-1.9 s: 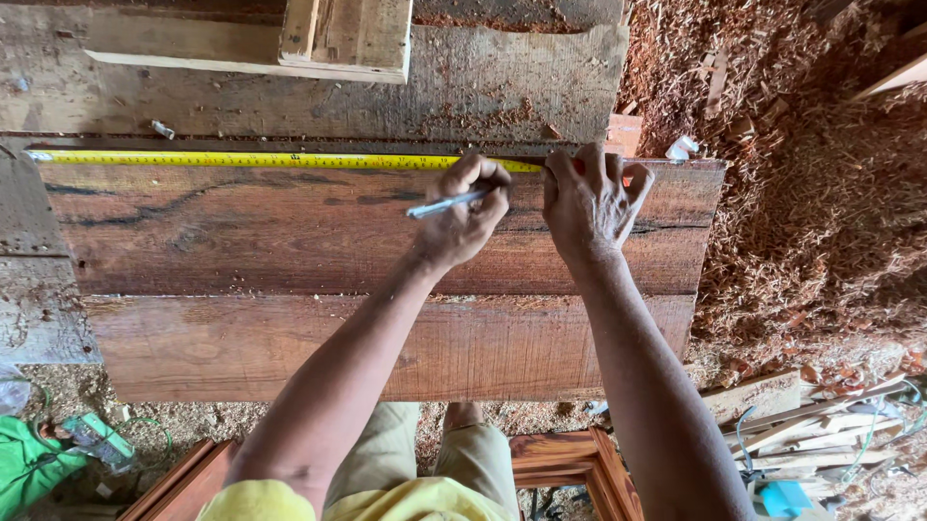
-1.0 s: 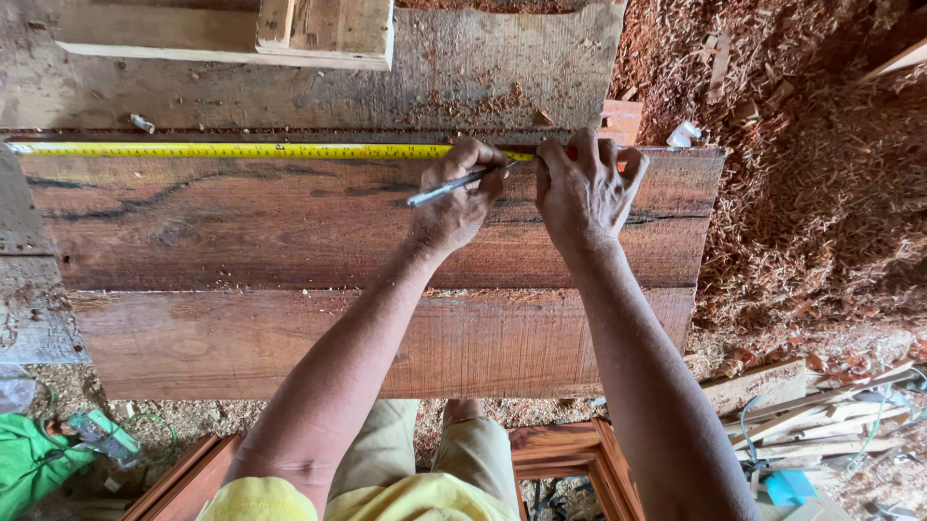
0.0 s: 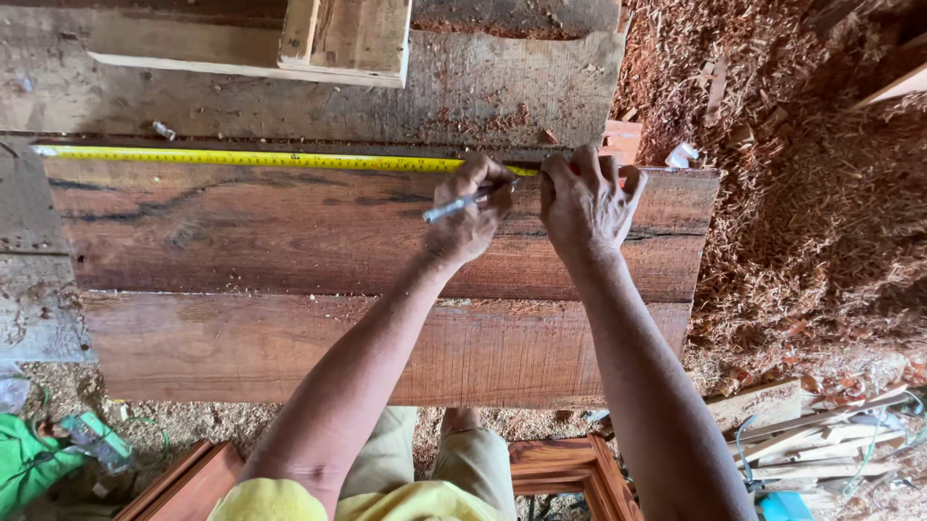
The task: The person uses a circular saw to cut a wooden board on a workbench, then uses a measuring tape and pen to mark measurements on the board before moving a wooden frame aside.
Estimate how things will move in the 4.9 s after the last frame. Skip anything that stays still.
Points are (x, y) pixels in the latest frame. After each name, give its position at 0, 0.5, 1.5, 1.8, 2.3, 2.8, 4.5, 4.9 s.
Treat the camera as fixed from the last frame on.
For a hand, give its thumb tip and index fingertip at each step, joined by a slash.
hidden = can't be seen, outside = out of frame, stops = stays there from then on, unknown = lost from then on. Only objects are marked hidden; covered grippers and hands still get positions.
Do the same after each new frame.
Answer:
yellow measuring tape: (311, 161) (308, 165) (310, 451) (342, 357) (354, 342) (354, 338) (76, 335) outside
blue pen: (458, 204) (405, 327) (237, 477) (278, 374) (146, 344) (112, 329) (46, 268) (50, 222)
left hand: (505, 190)/(507, 186) (464, 334)/(461, 357) outside (289, 445)/(288, 463) (145, 434)/(151, 427) (116, 426)/(125, 414) outside/(15, 307) outside
right hand: (547, 174)/(549, 174) (536, 195)/(547, 201) outside (431, 516)/(432, 510) outside/(353, 513) (354, 510)/(360, 499) outside/(9, 392) (250, 434)/(266, 416)

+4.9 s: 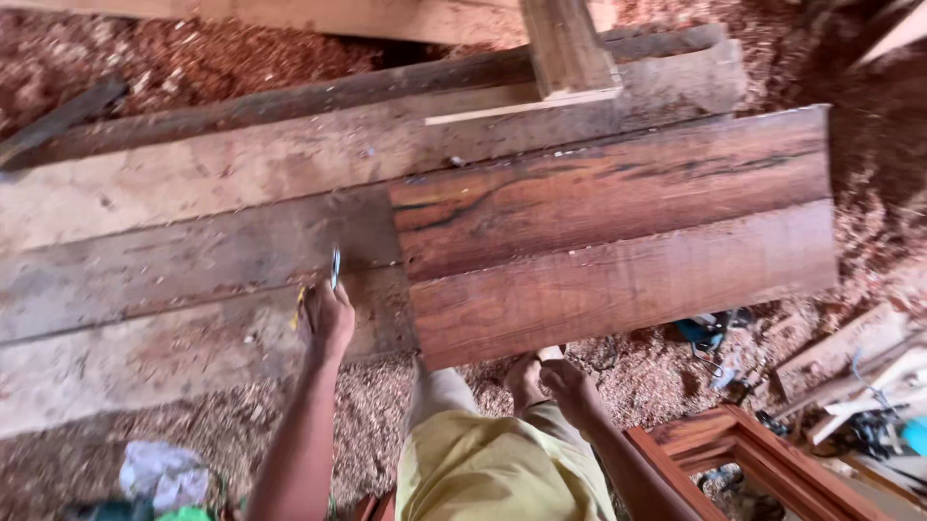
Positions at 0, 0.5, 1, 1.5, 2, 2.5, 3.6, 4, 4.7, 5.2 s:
blue pen: (336, 269) (374, 279) (412, 289) (452, 299) stops
T-shaped wooden saw guide: (565, 51) (565, 51) (654, 33) (659, 203) (716, 211) (693, 224) (695, 201) (700, 213) (698, 210) (689, 201)
left hand: (336, 285)/(332, 290) (473, 138)/(470, 91) (589, 142)/(582, 116) (633, 371)/(636, 351) (674, 347)/(687, 333) (647, 345)/(671, 318) (669, 336)/(693, 286) (678, 341)/(697, 285) (674, 348)/(686, 286) (675, 342)/(687, 282)
right hand: (544, 375)/(540, 368) (629, 401)/(632, 389) (835, 284)/(873, 269) (849, 213)/(844, 233) outside (749, 318)/(735, 319) (739, 302)/(729, 292) stops

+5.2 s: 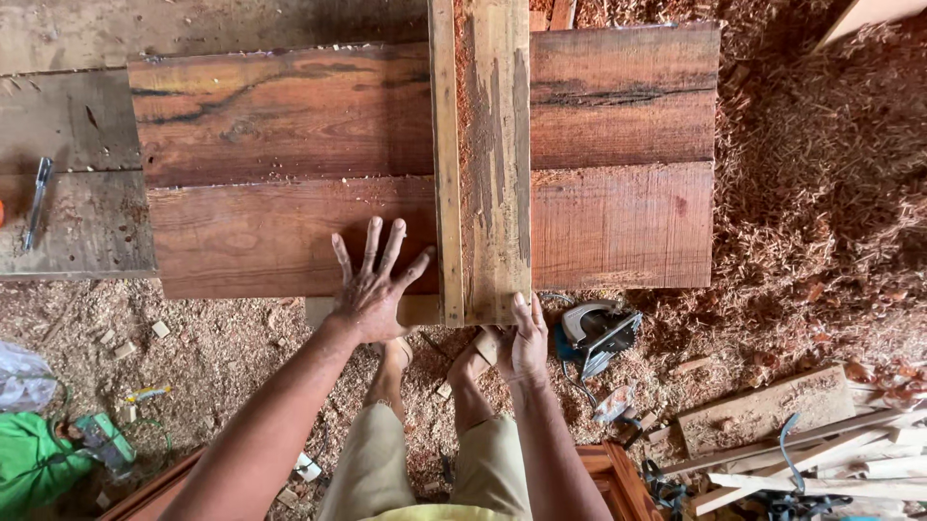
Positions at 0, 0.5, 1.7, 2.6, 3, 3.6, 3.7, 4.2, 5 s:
T-shaped wooden saw guide: (482, 159) (487, 162) (464, 204) (484, 171) (484, 204) (479, 192) (480, 190) (479, 158) (482, 128)
blue circular saw: (595, 336) (595, 336) (623, 341) (537, 491) (468, 465) (441, 390) (447, 381) (437, 348) (446, 290)
left hand: (411, 328)/(428, 253) (407, 330)/(433, 252) (402, 337)/(419, 248) (419, 331)/(435, 243) (410, 333)/(433, 245) (407, 330)/(430, 245) (400, 322)/(431, 246) (398, 316)/(434, 248) (405, 310)/(431, 248)
right hand: (519, 301)/(526, 288) (529, 304)/(530, 290) (589, 352)/(593, 339) (552, 514)/(555, 481) (501, 483)/(509, 468) (457, 420)/(471, 428) (457, 414)/(469, 417) (450, 376)/(462, 386) (452, 327)/(466, 338)

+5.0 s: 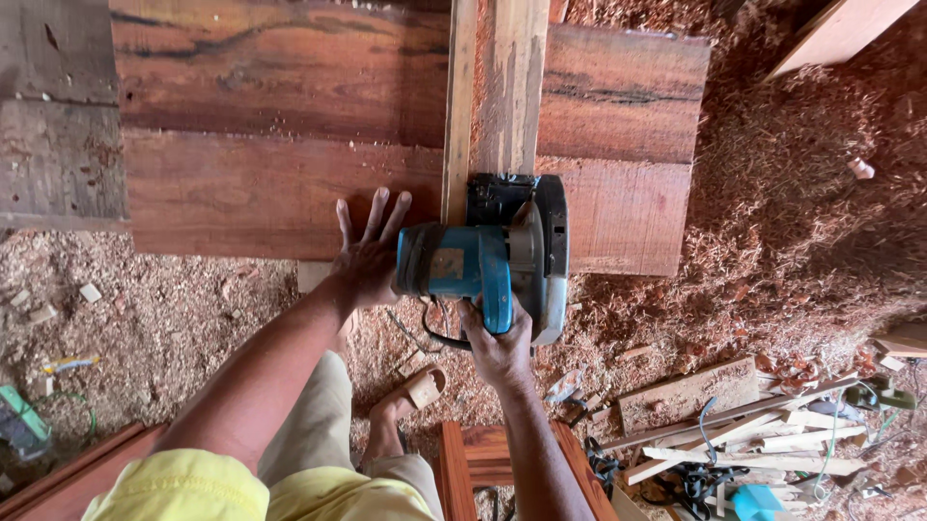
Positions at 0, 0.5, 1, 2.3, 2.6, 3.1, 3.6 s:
T-shaped wooden saw guide: (495, 109) (502, 89) (503, 76) (503, 90) (496, 84) (493, 84) (493, 91)
blue circular saw: (492, 260) (501, 224) (504, 196) (510, 81) (510, 53) outside (662, 244)
right hand: (458, 304)/(471, 315) (464, 269)/(475, 279) (470, 238)/(481, 247) (482, 119)/(490, 126) (484, 86)/(493, 92) (486, 4)/(494, 12) (633, 281)/(638, 284)

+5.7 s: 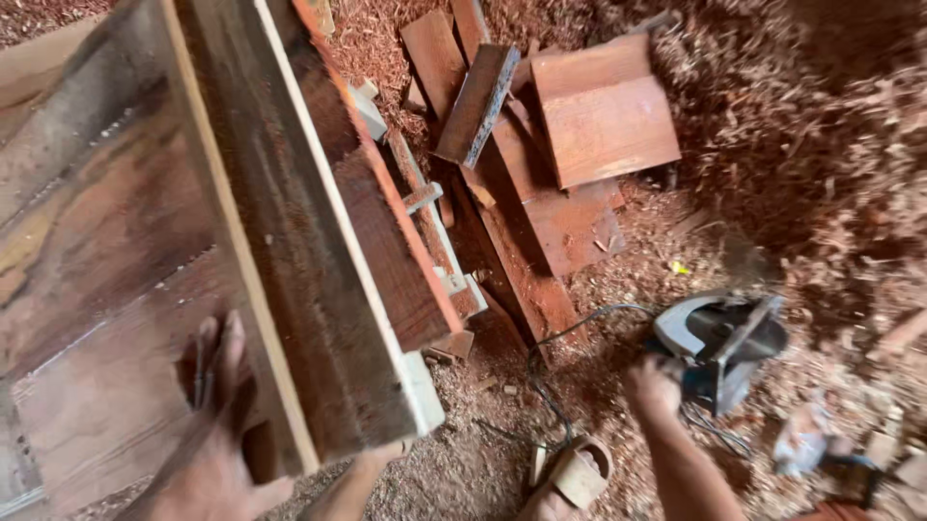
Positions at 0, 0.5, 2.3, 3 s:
wide reddish wooden board: (167, 268) (167, 268) outside outside
T-shaped wooden saw guide: (297, 232) (41, 130) hidden hidden
left hand: (302, 466)/(262, 349) (20, 405)/outside outside outside
right hand: (629, 375)/(636, 369) (366, 340)/(413, 323) outside outside

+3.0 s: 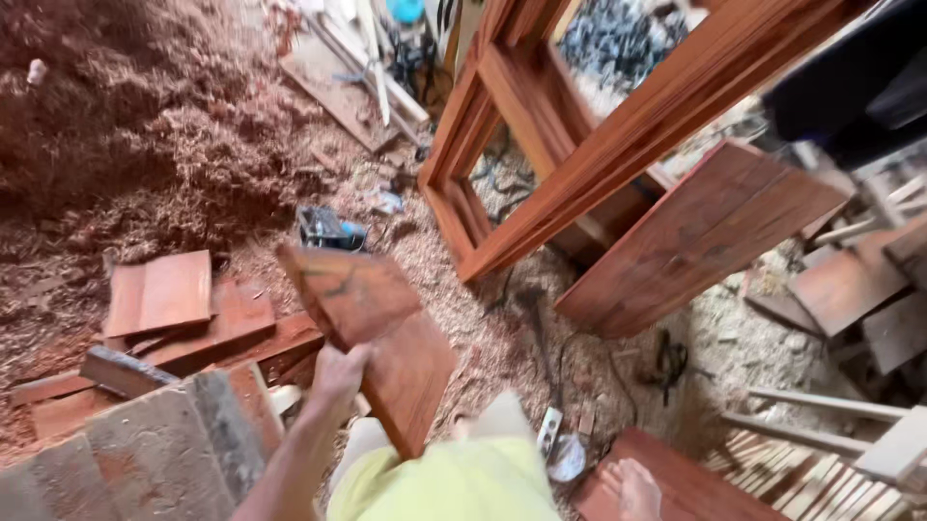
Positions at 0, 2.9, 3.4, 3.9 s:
wide reddish wooden board: (374, 336) (293, 244) (323, 243) (347, 243)
reddish wooden frame: (594, 123) (598, 46) (602, 0) (605, 20)
left hand: (371, 352)/(370, 363) (296, 264)/(290, 276) unknown
right hand: (621, 460)/(623, 459) outside outside outside

